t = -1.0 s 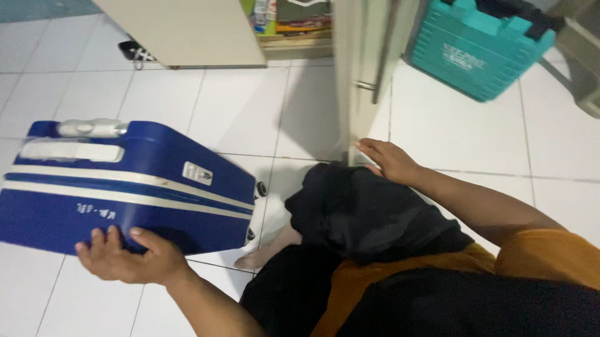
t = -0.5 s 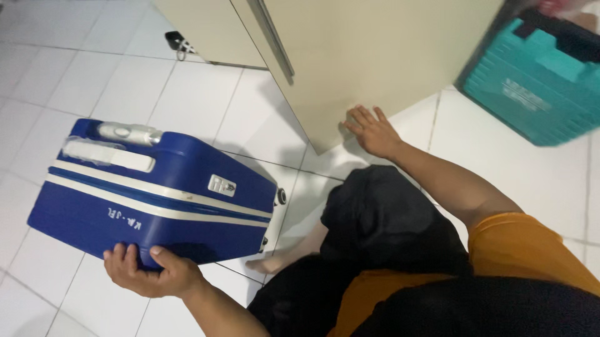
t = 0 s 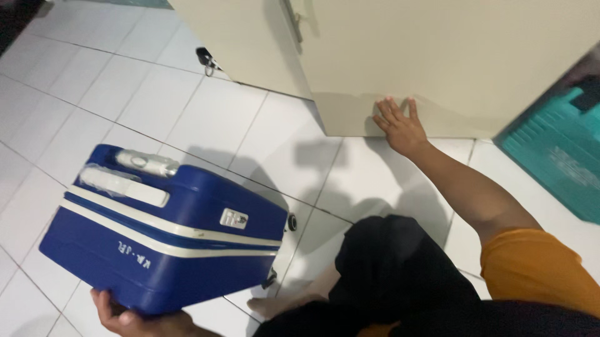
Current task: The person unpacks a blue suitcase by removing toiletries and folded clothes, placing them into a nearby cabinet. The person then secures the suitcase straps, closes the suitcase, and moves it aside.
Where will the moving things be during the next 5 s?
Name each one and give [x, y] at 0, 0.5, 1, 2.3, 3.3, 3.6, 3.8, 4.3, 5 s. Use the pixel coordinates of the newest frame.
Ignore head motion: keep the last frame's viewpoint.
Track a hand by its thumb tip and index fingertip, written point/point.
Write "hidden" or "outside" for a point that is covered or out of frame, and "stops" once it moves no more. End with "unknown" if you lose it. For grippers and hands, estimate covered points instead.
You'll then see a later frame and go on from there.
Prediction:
blue suitcase with white stripes: [159, 229] [155, 237] [163, 204] [205, 144] [243, 167] [274, 160] [291, 148] [298, 144] [222, 224]
cream cabinet door with metal handle: [441, 61] [395, 52] [352, 208] stops
left hand: [124, 311]/[106, 291] [86, 288]/[82, 277] [116, 249]/[92, 239] [165, 141]/[145, 150] [241, 165]/[205, 175] [273, 165]/[235, 168] [292, 160]/[251, 158] [312, 178]/[262, 157] [226, 317]/[219, 294]
right hand: [390, 130]/[376, 116] [392, 111]/[385, 99] [387, 124]/[383, 111] [373, 153]/[365, 134] [352, 84]/[335, 73] [391, 75]/[374, 68] [411, 54]/[397, 57] [417, 52]/[410, 58] [232, 290]/[239, 263]

